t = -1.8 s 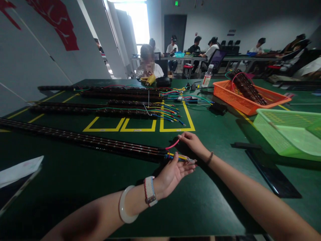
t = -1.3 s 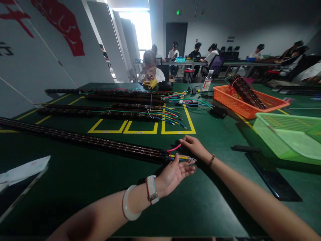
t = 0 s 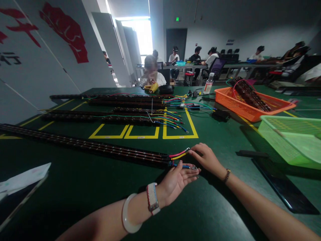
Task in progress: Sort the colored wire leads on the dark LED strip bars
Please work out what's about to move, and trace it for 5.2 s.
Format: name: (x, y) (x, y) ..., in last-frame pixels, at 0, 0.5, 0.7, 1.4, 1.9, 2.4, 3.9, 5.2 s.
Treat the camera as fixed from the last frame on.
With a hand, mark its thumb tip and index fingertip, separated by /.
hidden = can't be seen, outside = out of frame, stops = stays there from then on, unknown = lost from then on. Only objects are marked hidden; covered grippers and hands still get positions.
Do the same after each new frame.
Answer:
red wire lead: (179, 154) (179, 154) (179, 154) (179, 154) (179, 154) (179, 154) (173, 161) (179, 162)
yellow wire lead: (179, 157) (179, 158) (179, 158) (181, 160) (181, 160) (181, 160) hidden (183, 163)
blue wire lead: (184, 167) (185, 166) (185, 166) (184, 165) (179, 165) (180, 164) (171, 165) (181, 167)
left hand: (183, 161)/(193, 167) (183, 161)/(195, 168) (183, 161)/(195, 168) (182, 160)/(193, 169) (186, 164)/(196, 177) (192, 172)/(197, 181) (179, 158)/(188, 163) (178, 157)/(194, 165)
right hand: (189, 152)/(190, 154) (187, 155)/(193, 158) (187, 156)/(194, 160) (192, 167)/(198, 171) (191, 166)/(196, 169) (190, 161)/(200, 165) (185, 167)/(181, 167) (195, 165)/(190, 166)

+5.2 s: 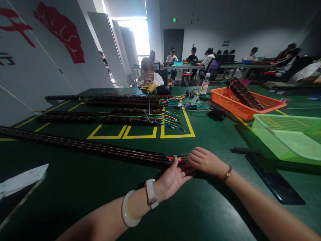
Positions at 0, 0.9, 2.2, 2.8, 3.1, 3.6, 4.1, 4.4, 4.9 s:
red wire lead: (176, 159) (176, 152) stops
yellow wire lead: (180, 161) (180, 160) (180, 159) (176, 153) (178, 155) stops
left hand: (175, 155)/(191, 162) (177, 156)/(192, 163) (177, 156)/(191, 166) (178, 156)/(188, 163) (178, 156)/(188, 163) (179, 157)/(187, 163) (185, 163)/(191, 168) (187, 165)/(192, 171) (187, 166)/(192, 171)
right hand: (191, 163)/(187, 163) (182, 147)/(186, 151) (187, 160)/(195, 166) (185, 150)/(187, 152) (186, 154)/(189, 156) (188, 166)/(194, 167) (187, 160)/(193, 162) (186, 160)/(194, 160) (184, 158)/(184, 145)

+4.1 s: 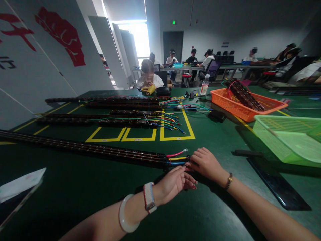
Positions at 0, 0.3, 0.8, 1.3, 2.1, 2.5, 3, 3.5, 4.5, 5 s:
red wire lead: (177, 154) (177, 154) (176, 155) (174, 158) (169, 161) (175, 162) (176, 160) (175, 156) stops
yellow wire lead: (178, 159) (178, 159) (178, 159) (174, 160) (170, 163) (178, 163) (179, 163) (180, 162) (180, 161) (177, 158)
blue wire lead: (178, 163) (177, 163) (174, 164) (173, 164) (169, 165) (177, 166) (178, 166) (180, 165) (180, 164) (181, 167)
left hand: (185, 166)/(191, 172) (187, 169)/(192, 175) (187, 169)/(192, 175) (187, 166)/(201, 181) (175, 157)/(188, 162) (175, 157)/(191, 164) (174, 157)/(193, 164) (177, 158)/(188, 162) (176, 157)/(190, 164) (177, 160)/(188, 169)
right hand: (187, 164)/(193, 165) (186, 163)/(194, 163) (184, 161)/(184, 148) (178, 164)/(181, 161) (182, 167)/(179, 164) (187, 166)/(188, 162) (184, 160)/(192, 165) (183, 152)/(188, 157) (189, 162)/(196, 166) (186, 156)/(193, 161)

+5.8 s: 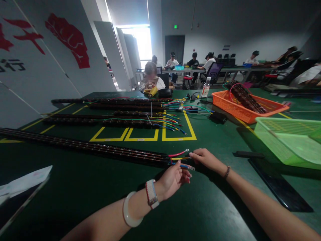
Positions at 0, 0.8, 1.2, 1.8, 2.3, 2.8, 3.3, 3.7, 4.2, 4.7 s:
red wire lead: (178, 154) (178, 154) (178, 154) (178, 154) (177, 157) (177, 157) (175, 158) (171, 158) (171, 159) (176, 160)
blue wire lead: (183, 166) (180, 163) (180, 163) (180, 164) (176, 164) (175, 164) (173, 162) (171, 163) (175, 164) (180, 164)
left hand: (179, 161)/(190, 168) (185, 163)/(193, 174) (190, 168)/(192, 178) (190, 169)/(193, 178) (191, 168)/(193, 178) (194, 172)/(196, 184) (183, 159)/(198, 169) (178, 157)/(188, 162) (177, 157)/(188, 162) (177, 156)/(192, 164)
right hand: (189, 154)/(196, 164) (190, 165)/(196, 170) (191, 163)/(198, 166) (190, 151)/(184, 147) (183, 164)/(184, 159) (180, 165)/(182, 161) (182, 160)/(182, 160) (185, 163)/(180, 162) (182, 170)/(177, 163) (189, 164)/(192, 164)

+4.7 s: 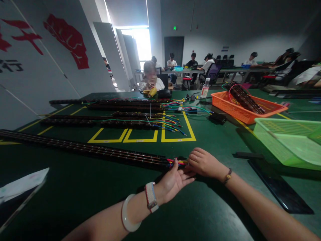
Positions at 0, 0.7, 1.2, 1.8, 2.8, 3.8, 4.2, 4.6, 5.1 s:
red wire lead: (176, 161) (177, 159) (176, 153) stops
yellow wire lead: (180, 163) (181, 162) (182, 163) (181, 163) (177, 153) (179, 157) stops
left hand: (176, 157)/(191, 166) (177, 158)/(194, 168) (178, 159)/(193, 173) (177, 158)/(192, 173) (178, 159)/(188, 168) (178, 159)/(188, 165) (184, 163)/(192, 172) (186, 166)/(192, 174) (186, 167)/(191, 174)
right hand: (188, 166)/(191, 165) (185, 157)/(192, 164) (183, 144)/(188, 151) (189, 159)/(197, 166) (184, 149)/(186, 152) (187, 169)/(193, 175) (186, 160)/(194, 167) (186, 158)/(196, 164) (184, 159)/(182, 147)

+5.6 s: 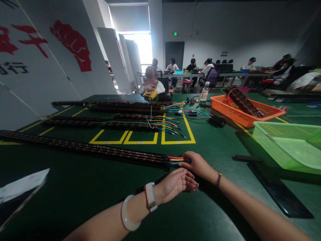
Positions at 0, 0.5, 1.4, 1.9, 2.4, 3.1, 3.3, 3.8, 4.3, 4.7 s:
red wire lead: (176, 158) (173, 160) (170, 160) (174, 160) (177, 156) (174, 150) (175, 151) stops
yellow wire lead: (177, 160) hidden hidden (179, 162) (181, 160) (180, 160) (181, 159) (180, 158) (177, 157) (177, 152)
blue wire lead: (175, 163) (171, 163) (175, 165) (178, 166) (181, 163) stops
left hand: (187, 170)/(193, 177) (180, 160)/(191, 165) (176, 158)/(189, 164) (176, 158)/(190, 165) (177, 155)/(190, 160) (178, 157)/(188, 169) (178, 157)/(188, 168) (178, 154)/(187, 163) (178, 156)/(188, 165) (180, 156)/(188, 162)
right hand: (180, 164)/(182, 161) (183, 164)/(183, 166) (184, 167)/(178, 163) (186, 165)/(187, 164) (184, 156)/(188, 161) (176, 138)/(180, 144) (179, 142)/(183, 148) (185, 157)/(193, 164) (185, 154)/(191, 159) (184, 150)/(189, 153)

